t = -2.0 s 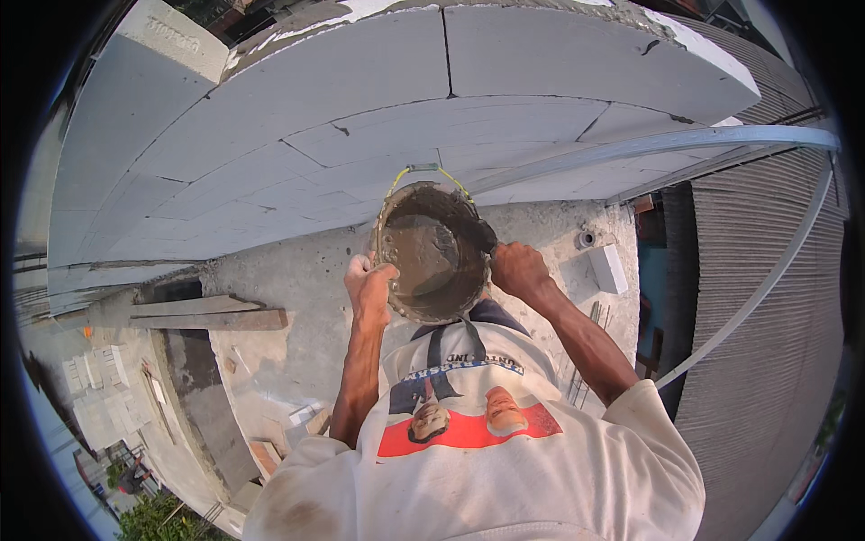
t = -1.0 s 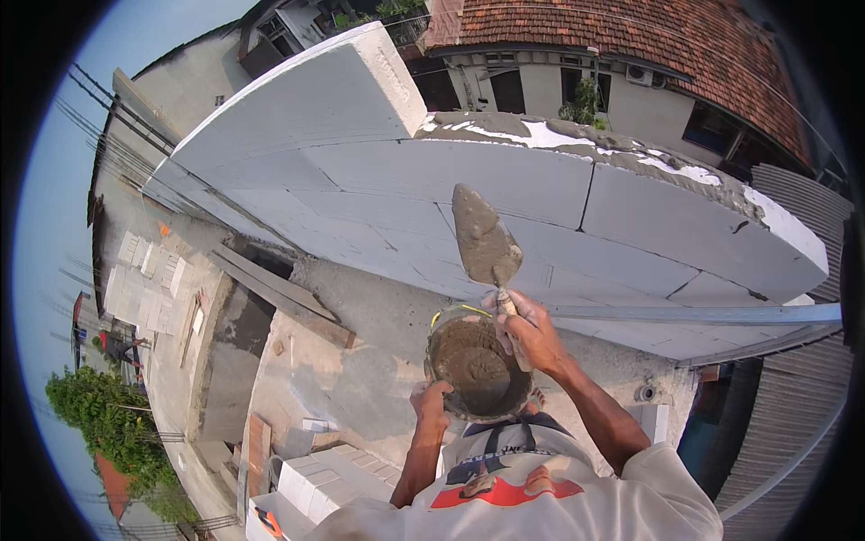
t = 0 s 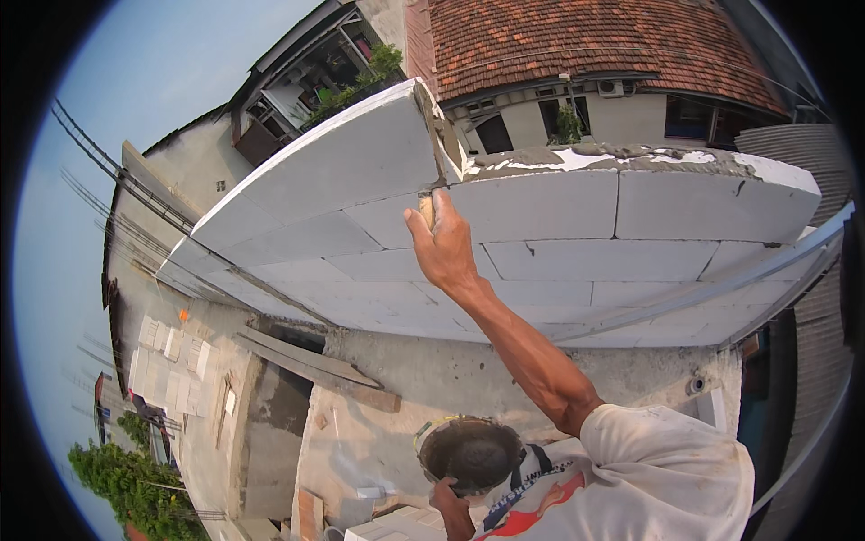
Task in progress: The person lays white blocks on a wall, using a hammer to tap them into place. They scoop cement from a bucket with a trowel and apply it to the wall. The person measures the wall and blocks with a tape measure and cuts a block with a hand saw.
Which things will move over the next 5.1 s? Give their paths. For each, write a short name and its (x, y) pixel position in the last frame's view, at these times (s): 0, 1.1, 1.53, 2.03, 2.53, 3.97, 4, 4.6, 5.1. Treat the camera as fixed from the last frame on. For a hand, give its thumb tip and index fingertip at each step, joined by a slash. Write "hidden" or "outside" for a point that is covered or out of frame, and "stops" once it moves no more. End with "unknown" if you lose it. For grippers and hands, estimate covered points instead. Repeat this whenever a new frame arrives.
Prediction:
black cement bucket: (469, 454) (482, 443) (481, 453) (482, 452) (483, 448) (522, 427) stops
trowel with wooden handle: (435, 156) (447, 262) (485, 187) (452, 142) (448, 166) (545, 417) stops
left hand: (453, 479)/(446, 477) (466, 469)/(461, 467) (466, 476)/(460, 473) (467, 474)/(462, 471) (473, 472)/(466, 468) (530, 446)/(533, 454) (531, 447)/(535, 455) outside outside
right hand: (409, 211)/(425, 213) (451, 321)/(462, 310) (460, 245)/(469, 249) (419, 198)/(433, 202) (410, 211)/(432, 205) (552, 411)/(555, 410) (557, 410)/(561, 407) (584, 418)/(592, 405) (514, 505)/(514, 498)

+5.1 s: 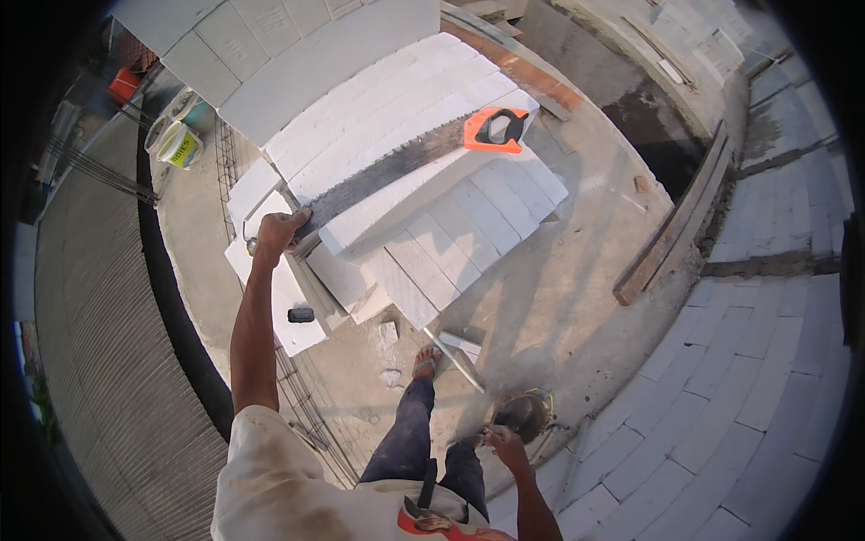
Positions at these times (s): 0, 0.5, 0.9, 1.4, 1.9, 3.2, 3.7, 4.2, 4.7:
hand saw with orange handle: (412, 160) (354, 155) (357, 137) stops
large white block: (432, 192) (432, 192) (432, 192) (453, 202) (489, 260) outside hidden hidden hidden
left hand: (307, 210)/(295, 230) (249, 229)/(255, 232) (270, 262)/(296, 259) (351, 275)/(351, 266) (382, 343)/(395, 358) outside unknown
right hand: (489, 434)/(491, 426) (481, 378)/(485, 370) (478, 224)/(490, 212) (455, 171)/(507, 193) (491, 263)/(528, 270) outside unknown

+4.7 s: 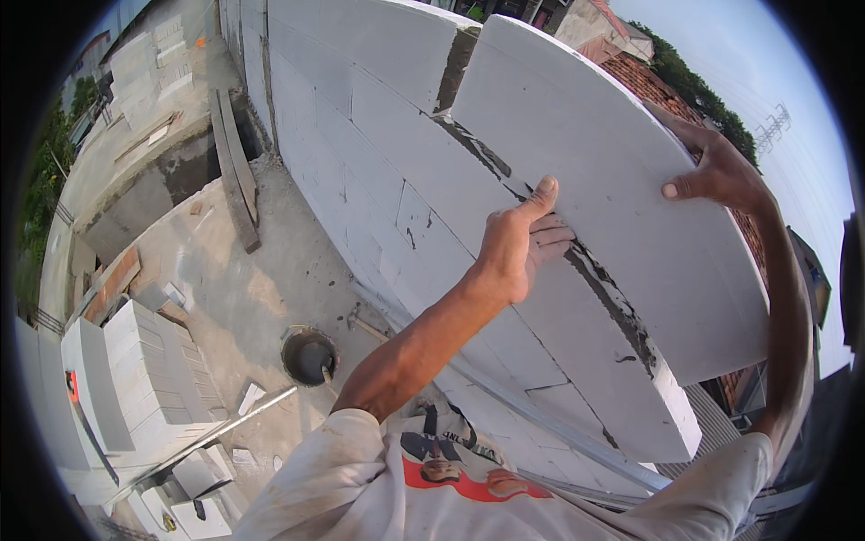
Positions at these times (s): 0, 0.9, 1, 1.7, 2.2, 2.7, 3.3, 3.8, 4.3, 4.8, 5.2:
large white block: (615, 189) (591, 192) (595, 198) (579, 218) (583, 212) (575, 202) stops
claw hammer: (366, 326) (366, 326) (366, 326) (366, 326) (366, 326) (366, 326) (366, 326) (366, 326) (360, 331) (362, 329) (371, 383)
left hand: (545, 176)/(543, 209) (490, 170)/(508, 205) (505, 188)/(514, 210) (518, 209)/(504, 221) (510, 212)/(497, 225) (370, 396)/(361, 382) (349, 461)/(342, 447) (347, 457)/(338, 453) (346, 447)/(339, 443) (351, 446)/(339, 443) (356, 441)/(347, 436)
right hand: (662, 199)/(653, 110) (616, 184)/(612, 106) (616, 186)/(612, 108) (605, 187)/(595, 113) (602, 193)/(615, 111) (458, 374)/(465, 301) (402, 478)/(423, 481) (382, 382)/(386, 374) (383, 368)/(387, 355) (372, 372)/(373, 365) (383, 413)/(386, 416)

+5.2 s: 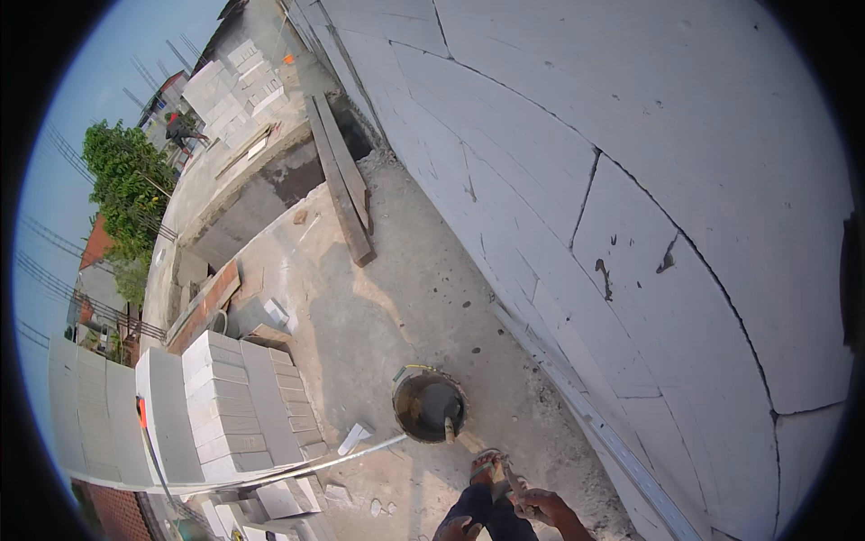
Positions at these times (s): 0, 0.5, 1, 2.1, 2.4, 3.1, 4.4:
left hand: (474, 525)/(464, 517) outside unknown
right hand: (519, 493)/(522, 492) outside unknown

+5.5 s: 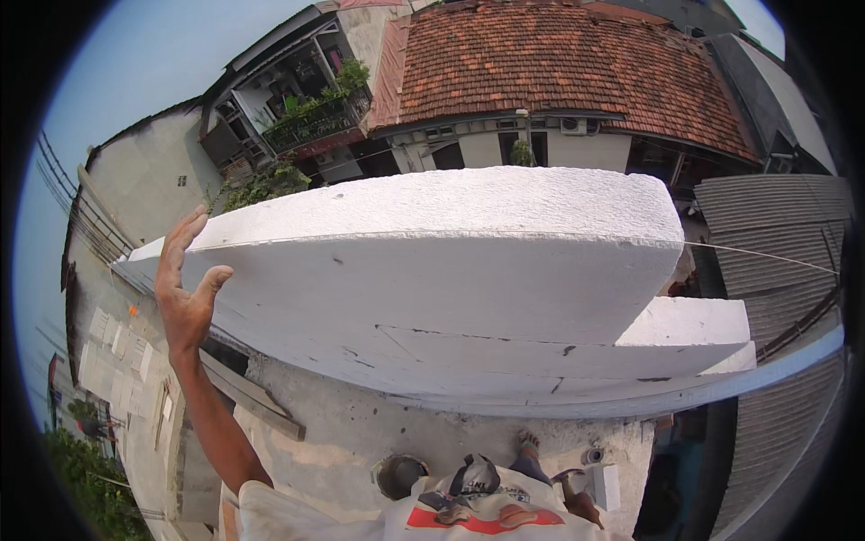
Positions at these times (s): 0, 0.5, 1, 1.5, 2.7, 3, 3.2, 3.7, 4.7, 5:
claw hammer: (568, 484) (570, 486) (572, 488) (574, 489) (479, 462) (469, 449) stops
left hand: (234, 269)/(203, 220) (368, 484)/(369, 479) (437, 500)/(434, 496) (454, 513)/(457, 505) outside outside outside outside outside outside
right hand: (560, 494)/(567, 497) (554, 454)/(560, 455) (562, 456)/(566, 456) (572, 510)/(572, 515) (475, 468)/(488, 471) (465, 452)/(478, 456) (481, 444)/(490, 455) (528, 493)/(544, 482) (485, 537)/(495, 529) (486, 520)/(501, 512)

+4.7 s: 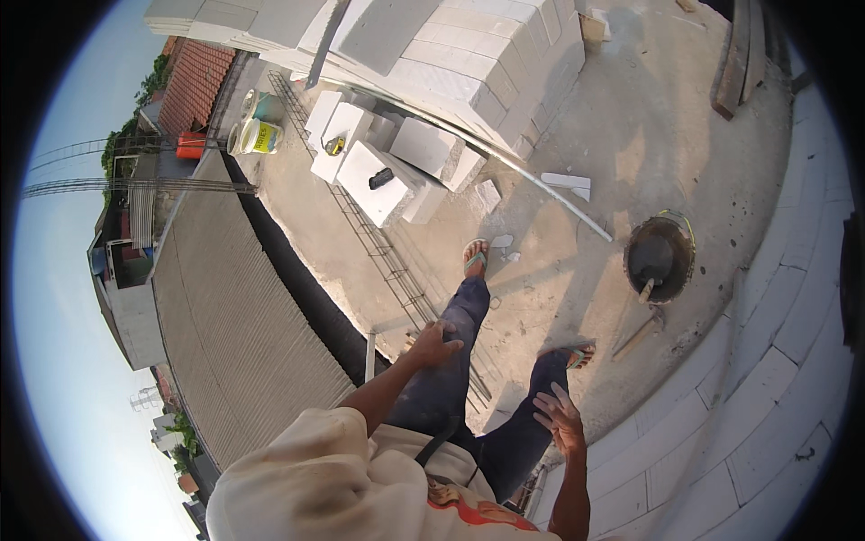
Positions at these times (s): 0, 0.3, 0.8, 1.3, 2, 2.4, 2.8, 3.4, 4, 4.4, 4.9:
yellow tape measure: (335, 145) (335, 145) (336, 145) (350, 180) (447, 387) (505, 472) outside outside outside outside outside
left hand: (460, 346)/(449, 330) (403, 279)/(398, 273) (347, 158)/(332, 144) (357, 182)/(362, 182) (472, 384)/(475, 380) (500, 482)/(523, 463) (546, 495)/(570, 500) outside outside outside outside
right hand: (555, 402)/(552, 390) (572, 386)/(569, 399) (481, 313)/(492, 330) (450, 337)/(456, 343) (476, 390)/(466, 386) (510, 466)/(506, 459) outside outside outside stops

